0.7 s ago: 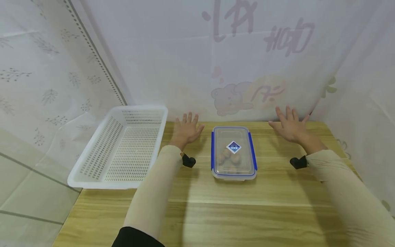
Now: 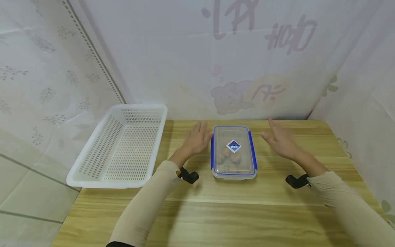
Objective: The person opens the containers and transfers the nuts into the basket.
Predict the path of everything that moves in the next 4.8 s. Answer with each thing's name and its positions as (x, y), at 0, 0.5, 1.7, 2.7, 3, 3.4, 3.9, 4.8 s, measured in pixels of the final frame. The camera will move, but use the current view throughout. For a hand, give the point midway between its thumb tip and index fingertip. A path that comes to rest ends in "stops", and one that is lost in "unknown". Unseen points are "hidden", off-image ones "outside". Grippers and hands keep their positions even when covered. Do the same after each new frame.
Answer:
left hand: (204, 127) (210, 135) (206, 135) (206, 136) (206, 136) (206, 135) (205, 137) (202, 139)
right hand: (262, 125) (252, 139) (248, 141) (251, 143) (249, 139) (240, 142) stops

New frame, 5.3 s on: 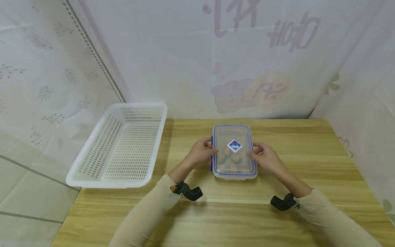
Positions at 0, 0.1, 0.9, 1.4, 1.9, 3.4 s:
clear plastic lid with blue seal: (234, 150) (234, 150) (234, 149) (235, 144) (240, 135) (258, 131)
left hand: (211, 145) (212, 146) (212, 146) (211, 137) (214, 127) (229, 123)
right hand: (246, 148) (246, 150) (246, 150) (248, 141) (255, 126) (274, 124)

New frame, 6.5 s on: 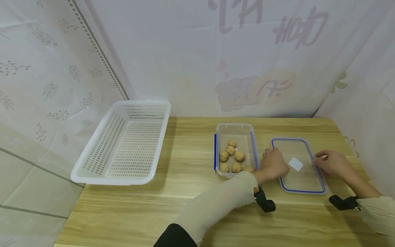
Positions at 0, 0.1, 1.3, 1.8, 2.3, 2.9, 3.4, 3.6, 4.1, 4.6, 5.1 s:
small walnut: (233, 143) (233, 143) (233, 143) (233, 143) hidden hidden (238, 144) (239, 143) (242, 132) (241, 118) (221, 101)
left hand: (278, 164) (280, 161) (245, 129) (233, 134) (229, 138) (235, 144) (235, 143) (235, 142) (241, 132) (239, 117) (219, 100)

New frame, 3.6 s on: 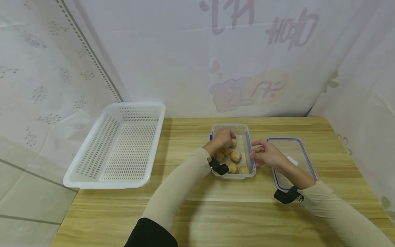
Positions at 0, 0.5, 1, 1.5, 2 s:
small walnut: (234, 143) (237, 132) (235, 117) (215, 101) (181, 94)
left hand: (231, 142) (236, 132) (234, 117) (213, 100) (177, 93)

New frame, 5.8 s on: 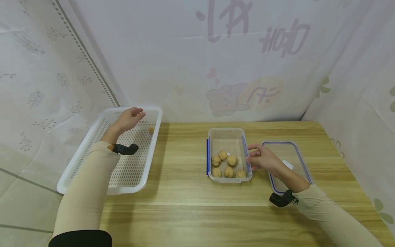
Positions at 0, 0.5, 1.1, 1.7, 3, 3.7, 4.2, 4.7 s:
left hand: (137, 111) (144, 112) (167, 118) (190, 127) (230, 146) (230, 155) (231, 161) (233, 161)

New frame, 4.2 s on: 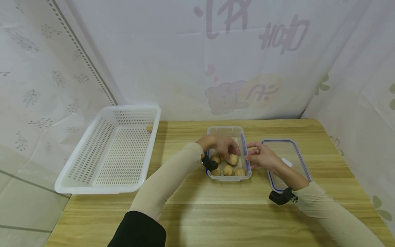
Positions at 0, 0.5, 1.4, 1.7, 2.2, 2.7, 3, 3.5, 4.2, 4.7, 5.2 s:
large walnut: (233, 159) (234, 159) (236, 142) (233, 135) (228, 126) (210, 114) (195, 110) (169, 107) (142, 112) (138, 118) (140, 125)
left hand: (230, 159) (232, 159) (234, 143) (232, 135) (226, 126) (208, 113) (192, 110) (164, 105) (136, 109) (133, 117) (134, 124)

